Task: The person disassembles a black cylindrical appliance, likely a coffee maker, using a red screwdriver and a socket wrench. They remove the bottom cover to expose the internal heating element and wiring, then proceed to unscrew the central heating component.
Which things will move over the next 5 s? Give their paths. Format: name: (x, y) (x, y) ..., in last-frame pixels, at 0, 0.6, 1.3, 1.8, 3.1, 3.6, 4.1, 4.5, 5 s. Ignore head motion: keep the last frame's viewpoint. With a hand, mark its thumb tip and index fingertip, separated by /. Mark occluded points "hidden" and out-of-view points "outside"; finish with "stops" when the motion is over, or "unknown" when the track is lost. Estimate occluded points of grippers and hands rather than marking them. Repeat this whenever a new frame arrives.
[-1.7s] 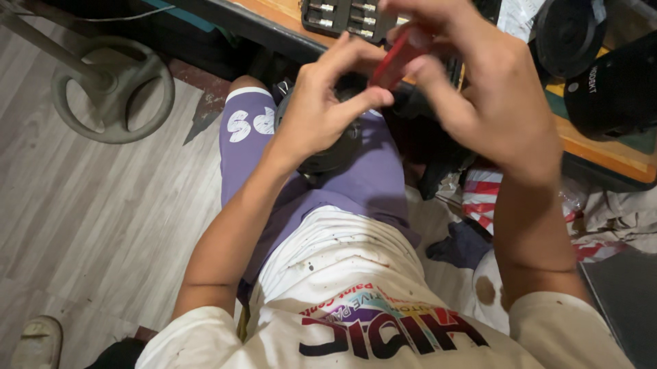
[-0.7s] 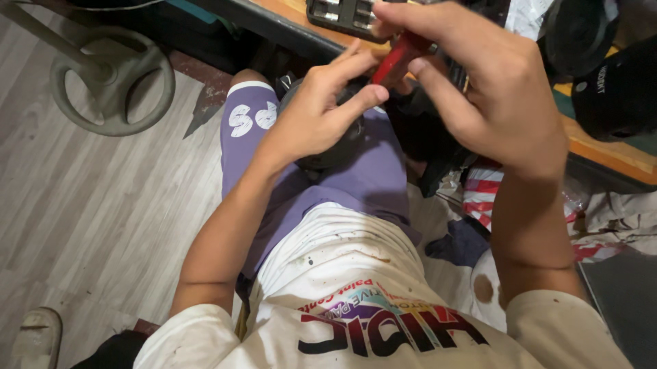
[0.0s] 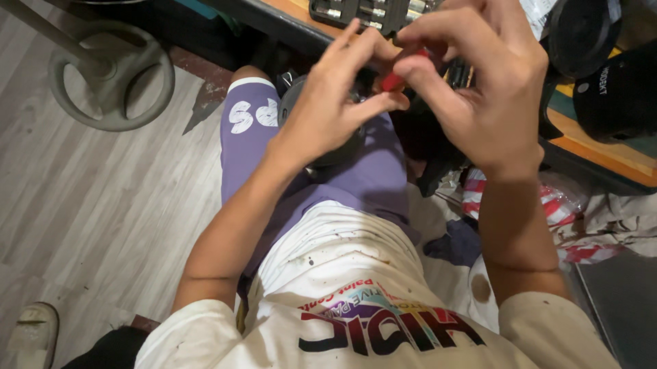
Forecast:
red-handled screwdriver: (392, 80) (394, 72) (460, 80) (458, 91) (457, 92) (471, 108) (401, 66) (385, 58) (354, 48)
black cylindrical appliance body: (337, 150) (337, 150) (333, 123) (334, 123) (332, 123) (344, 126) (344, 126) (322, 121) (320, 120)
round black bottom cover: (339, 146) (339, 146) (332, 120) (334, 119) (332, 119) (344, 124) (344, 124) (321, 119) (320, 116)
left hand: (400, 100)/(392, 40) (395, 106)/(385, 49) (343, 127)/(348, 117) (346, 129)/(349, 117) (351, 125)/(346, 118) unknown
right hand: (403, 64)/(415, 28) (423, 50)/(435, 25) (508, 59)/(523, 33) (499, 62)/(515, 43) (499, 73)/(517, 52) (520, 89)/(541, 65) (444, 42)/(457, 11) (421, 34)/(438, 4) (397, 16)/(374, 1)

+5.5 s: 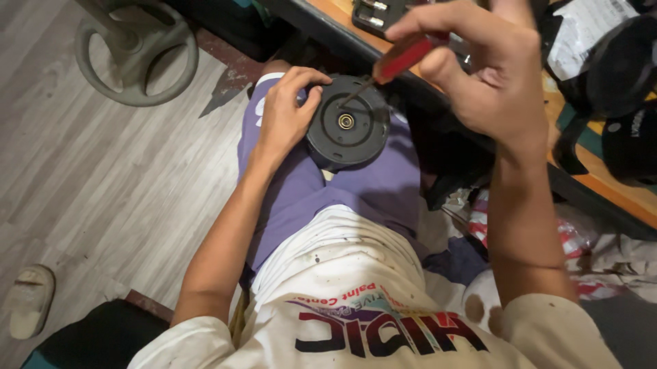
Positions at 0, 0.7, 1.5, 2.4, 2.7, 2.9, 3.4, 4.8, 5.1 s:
red-handled screwdriver: (392, 66) (401, 50) (386, 29) (411, 46) (414, 51) (406, 47) (427, 49) (448, 167) (399, 191)
left hand: (321, 87)/(327, 78) (400, 70)/(403, 52) (405, 63)/(397, 67) (406, 70)/(405, 69) (408, 73)/(410, 74) (408, 71)/(406, 74) (378, 109)/(383, 64) unknown
right hand: (418, 49)/(408, 26) (429, 37)/(452, 20) (421, 46)/(421, 6) (428, 48)/(453, 17) (434, 8)/(462, 2) (427, 40)/(440, 19) (468, 30)/(483, 14) (498, 191)/(484, 180) (439, 236)/(414, 199)

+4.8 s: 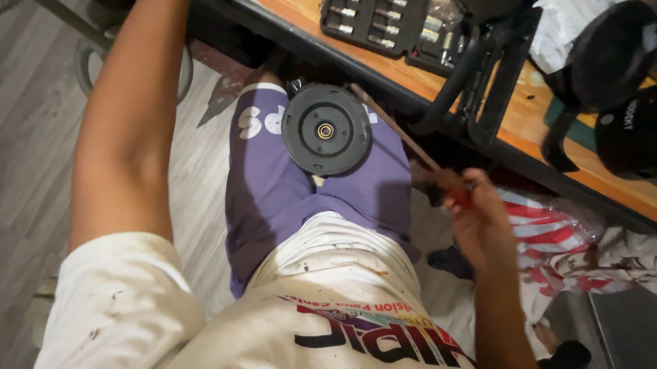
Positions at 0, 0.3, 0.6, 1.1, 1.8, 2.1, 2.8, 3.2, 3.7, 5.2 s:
red-handled screwdriver: (431, 166) (382, 196) (423, 191) (453, 201) (469, 181) (470, 187) (519, 157) (440, 206) (444, 179) (405, 123)
black cylindrical appliance body: (326, 131) (326, 131) (320, 131) (319, 136) (315, 144) (314, 143) (330, 133) (330, 135) (336, 132) (348, 134)
round black bottom cover: (326, 130) (326, 130) (320, 128) (319, 133) (313, 141) (311, 141) (331, 132) (330, 134) (337, 130) (348, 133)
right hand: (481, 188)/(467, 178) (422, 238)/(398, 201) (443, 215)/(438, 193) (478, 218)/(468, 191) (498, 182)/(488, 176) (498, 197)/(485, 190) (558, 179)/(562, 175) (481, 232)/(480, 220) (449, 213)/(443, 193) (389, 158)/(396, 151)

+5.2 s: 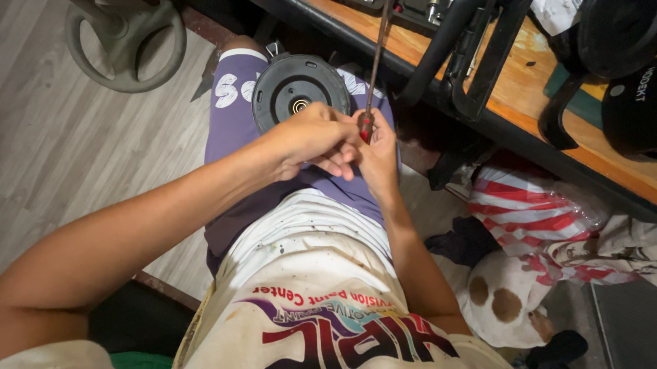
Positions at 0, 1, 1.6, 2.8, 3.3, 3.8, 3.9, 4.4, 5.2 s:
red-handled screwdriver: (371, 92) (520, 82) (507, 81) (529, 94) stops
black cylindrical appliance body: (300, 103) (292, 112) (303, 116) (323, 129) (319, 135) (314, 129) (315, 126) (311, 122) (311, 120)
round black bottom cover: (300, 101) (293, 110) (304, 115) (324, 129) (321, 135) (315, 128) (316, 125) (311, 121) (311, 120)
slim silver metal tool: hidden hidden hidden hidden hidden hidden (364, 44) (309, 122) (277, 116)
left hand: (359, 136)/(358, 145) (308, 100)/(309, 111) (286, 121)/(284, 105) (299, 117)/(298, 102) (298, 112)/(298, 96) (253, 105)/(264, 84) (250, 108)/(267, 88) (299, 169)/(257, 92) (263, 149)/(259, 97)
right hand: (345, 131)/(354, 123) (510, 104)/(536, 65) (506, 92)/(531, 55) unknown

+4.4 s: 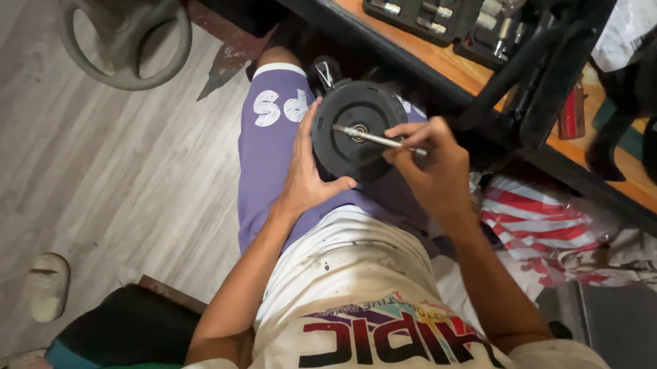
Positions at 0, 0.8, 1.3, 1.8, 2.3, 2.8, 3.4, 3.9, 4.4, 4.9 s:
slim silver metal tool: (378, 139) (347, 133) (349, 133) (338, 142) (347, 137) (344, 136) (348, 136) (349, 136) (353, 132) (349, 155)
left hand: (359, 184)/(313, 103) (331, 168)/(313, 108) (329, 167)/(314, 109) (334, 168)/(319, 111) (325, 165)/(318, 112) (329, 162)/(320, 111) (327, 159)/(318, 110) (324, 156)/(319, 110) (323, 164)/(322, 109) (311, 153)/(320, 107)
right hand: (400, 146)/(408, 136) (360, 140)/(359, 136) (356, 135)/(363, 132) (350, 145)/(354, 139) (361, 138)/(362, 137) (350, 139)/(357, 132) (349, 139)/(359, 137) (351, 139)/(360, 137) (355, 137)/(364, 134) (335, 183)/(355, 155)

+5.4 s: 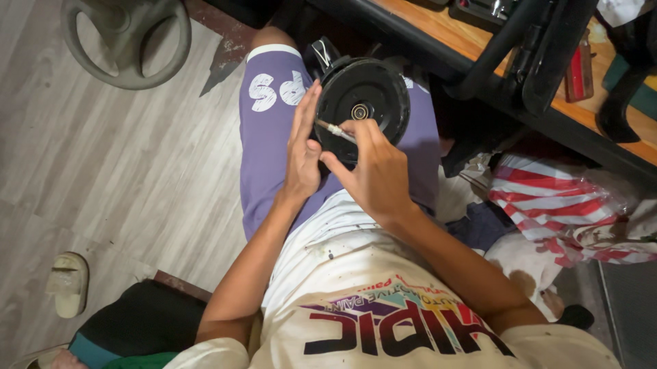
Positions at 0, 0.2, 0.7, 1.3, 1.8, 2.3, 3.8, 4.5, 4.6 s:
black cylindrical appliance body: (360, 109) (359, 106) (353, 95) (347, 92) (365, 88) stops
round black bottom cover: (362, 110) (366, 110) (372, 107) (369, 105) (365, 107) (366, 104) (367, 147) (332, 175) (326, 181)
slim silver metal tool: (342, 133) (340, 138) (342, 150) (353, 168) (418, 99) (421, 92) (482, 150) (424, 174) (414, 177)
left hand: (311, 142)/(318, 88) (312, 146)/(327, 94) (326, 150)/(342, 106) (323, 147)/(338, 112) (330, 138)/(326, 109) (325, 131)/(322, 105) (309, 188)/(276, 152) (286, 194)/(277, 161) (285, 200)/(282, 174)
right hand: (324, 154)/(344, 130) (320, 149)/(345, 129) (326, 152)/(355, 139) (347, 149)/(363, 137) (405, 96)/(408, 73) (410, 90)/(413, 65) (427, 170)/(443, 148) (384, 188)/(401, 166) (378, 192)/(394, 171)

